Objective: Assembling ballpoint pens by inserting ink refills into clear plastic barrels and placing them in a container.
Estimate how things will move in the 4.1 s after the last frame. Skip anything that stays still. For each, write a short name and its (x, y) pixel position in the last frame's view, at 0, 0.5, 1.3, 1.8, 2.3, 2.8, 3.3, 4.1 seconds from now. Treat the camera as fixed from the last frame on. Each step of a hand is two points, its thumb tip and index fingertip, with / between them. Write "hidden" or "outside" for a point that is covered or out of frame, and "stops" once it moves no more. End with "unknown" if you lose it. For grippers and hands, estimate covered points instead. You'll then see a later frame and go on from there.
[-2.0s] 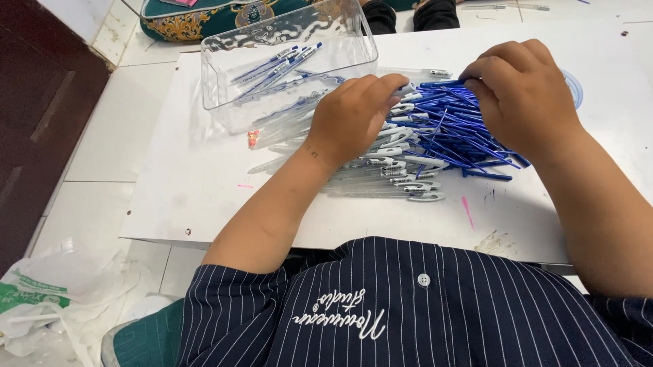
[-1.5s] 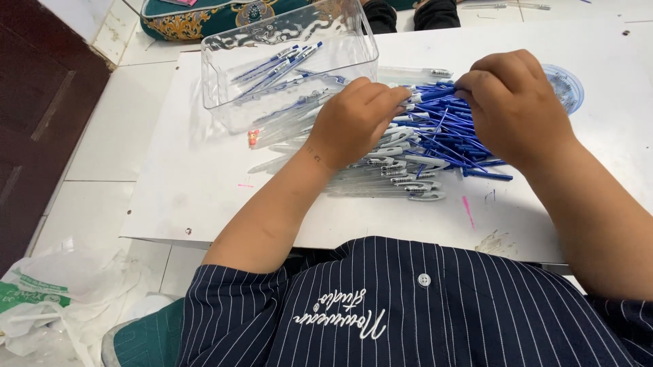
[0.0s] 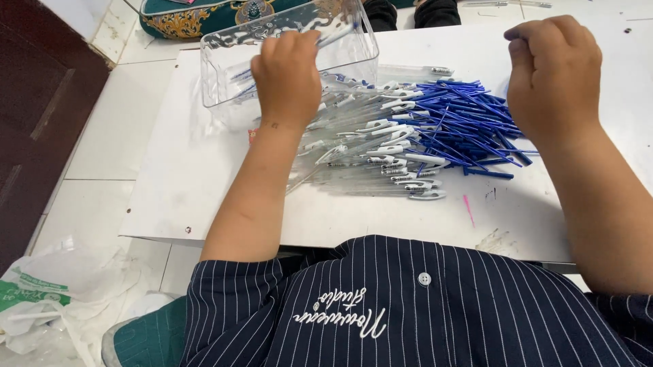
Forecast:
clear pen barrel with white clip: (311, 49) (292, 78) stops
blue pen plunger tube: (349, 28) (324, 65) stops
left hand: (310, 59)/(317, 33) (354, 100)/(378, 86) (366, 92)/(391, 69) (371, 90)/(396, 62) (376, 94)/(398, 65) (368, 98)/(396, 69) (372, 97)/(400, 68) (373, 99)/(399, 74)
right hand: (524, 41)/(512, 39) (544, 36)/(543, 39) (535, 90)/(538, 83) (547, 59)/(557, 58) (540, 86)/(553, 65) (558, 65)/(560, 68) (554, 96)/(547, 82) (530, 79)/(552, 72)

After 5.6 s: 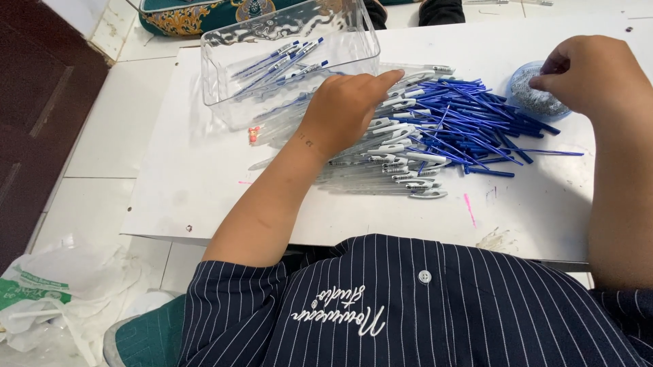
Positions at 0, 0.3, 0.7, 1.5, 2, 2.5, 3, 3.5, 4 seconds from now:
clear pen barrel with white clip: (384, 87) (386, 88) (389, 84) (406, 90) (408, 99) (396, 89) (390, 77) (380, 70) (381, 75)
thin blue ink refill: hidden hidden hidden hidden hidden hidden (491, 34) (496, 40) (493, 47)
left hand: (375, 100)/(400, 71) (371, 98)/(400, 72) (369, 98)/(402, 68) (383, 107)/(414, 76) (389, 110)/(419, 82) (385, 101)/(405, 75) (367, 95)/(395, 65) (359, 88)/(385, 65) (360, 90)/(385, 65)
right hand: (542, 82)/(558, 70) (552, 77)/(548, 73) (557, 74)/(553, 66) (482, 64)/(482, 66) (465, 80)/(461, 77) (481, 97)/(481, 94) (551, 14)/(543, 36) (556, 20)/(546, 37) (545, 25)/(538, 43)

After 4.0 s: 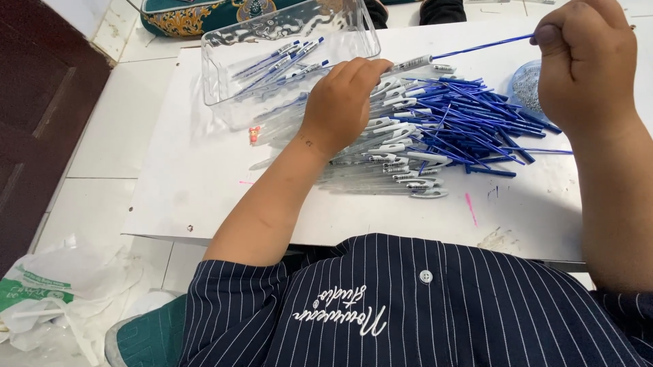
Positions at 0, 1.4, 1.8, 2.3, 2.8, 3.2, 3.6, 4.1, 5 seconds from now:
clear pen barrel with white clip: (384, 72) (381, 66) (385, 71) (389, 80) (403, 91) (408, 96) (407, 94) (308, 61) (308, 71)
thin blue ink refill: (496, 44) (383, 65) (389, 70) hidden hidden hidden hidden hidden hidden
blue pen plunger tube: hidden (467, 71) (474, 53) (467, 61) (456, 83) (462, 87) (459, 87) (338, 52) (339, 52)
left hand: (362, 88)/(388, 62) (376, 77)/(379, 61) (375, 85)/(386, 62) (378, 91)/(395, 68) (394, 100)/(406, 83) (399, 108)/(412, 90) (391, 102)/(413, 88) (326, 57)/(326, 39) (366, 90)/(366, 83)
right hand: (549, 22)/(542, 41) (486, 73)/(482, 68) (498, 54)/(492, 50) (493, 56)/(488, 57) (470, 80)/(467, 80) (472, 81)/(472, 101) (470, 64)/(465, 110) (556, 35)/(566, 38) (552, 64)/(559, 59)

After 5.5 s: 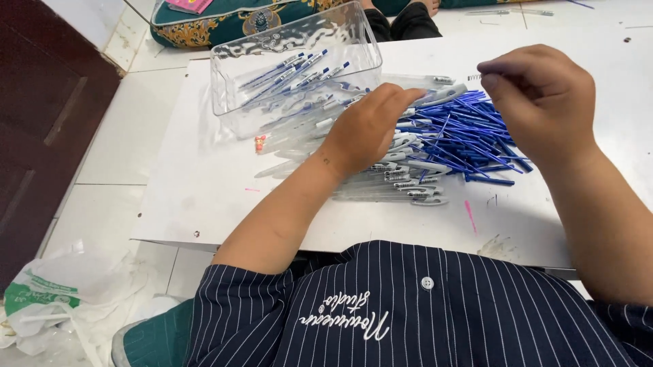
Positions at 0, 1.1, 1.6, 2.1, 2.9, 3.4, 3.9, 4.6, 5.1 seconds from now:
clear pen barrel with white clip: (418, 103) (413, 103) (396, 88) (393, 90) (403, 98) (408, 105) (417, 108) (394, 86) (380, 80)
thin blue ink refill: hidden hidden hidden (469, 98) (526, 44) (535, 51) (548, 51) (392, 88) (379, 81)
thin blue ink refill: hidden hidden hidden hidden (383, 216) (383, 216) (383, 216) (384, 223) (411, 135)
small metal spring: (474, 77) (463, 85) hidden hidden hidden hidden hidden hidden hidden
left hand: (389, 114)/(423, 88) (395, 111)/(418, 88) (377, 104)/(401, 76) (376, 99)/(397, 76) (387, 109)/(406, 88) (395, 116)/(411, 100) (407, 117)/(424, 111) (387, 98)/(396, 84) (371, 94)/(382, 72)
right hand: (488, 79)/(484, 69) (469, 84)/(472, 78) (461, 131)/(446, 122) (489, 95)/(481, 89) (499, 69)/(504, 56) (485, 84)/(487, 73) (485, 89)/(488, 77) (397, 217)/(394, 214) (439, 133)/(435, 121)

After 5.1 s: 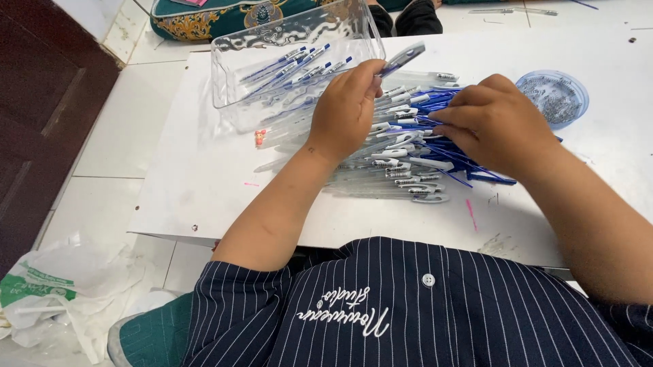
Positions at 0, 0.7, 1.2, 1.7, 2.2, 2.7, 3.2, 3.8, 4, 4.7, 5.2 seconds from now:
clear pen barrel with white clip: (383, 72) (393, 83) (397, 86) (404, 91) (406, 100) (404, 94) (411, 102) stops
thin blue ink refill: (382, 73) (393, 83) (397, 86) hidden hidden hidden hidden hidden hidden hidden hidden
blue pen plunger tube: hidden hidden (468, 81) (464, 84) (461, 91) (468, 78) (472, 88) (466, 89) (467, 92) (473, 92) (466, 94)
left hand: (373, 87)/(384, 64) (383, 97)/(396, 77) (386, 99)/(399, 81) (391, 103)/(404, 83) (399, 111)/(411, 90) (391, 105)/(406, 86) (402, 112)/(412, 99) (393, 114)/(406, 98) (401, 114)/(407, 103) stops
right hand: (442, 127)/(438, 115) (475, 106)/(477, 104) (475, 88)/(475, 77) (479, 84)/(472, 83) (466, 92)/(462, 87) (489, 70)/(487, 71) (488, 70)/(479, 100) (479, 85)/(474, 83) (480, 82)/(472, 100) (493, 59)/(468, 104) (476, 77)/(474, 112)

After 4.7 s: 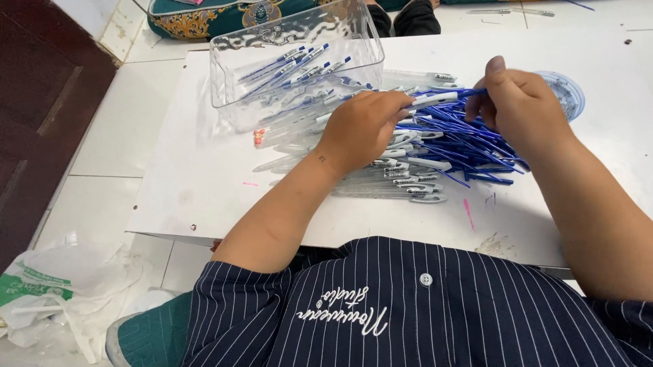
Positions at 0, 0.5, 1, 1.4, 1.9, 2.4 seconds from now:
right hand: (494, 60)/(468, 104) (476, 77)/(474, 112) (485, 60)/(478, 116) (484, 71)/(482, 84) (475, 84)/(480, 86) (477, 71)/(490, 114)

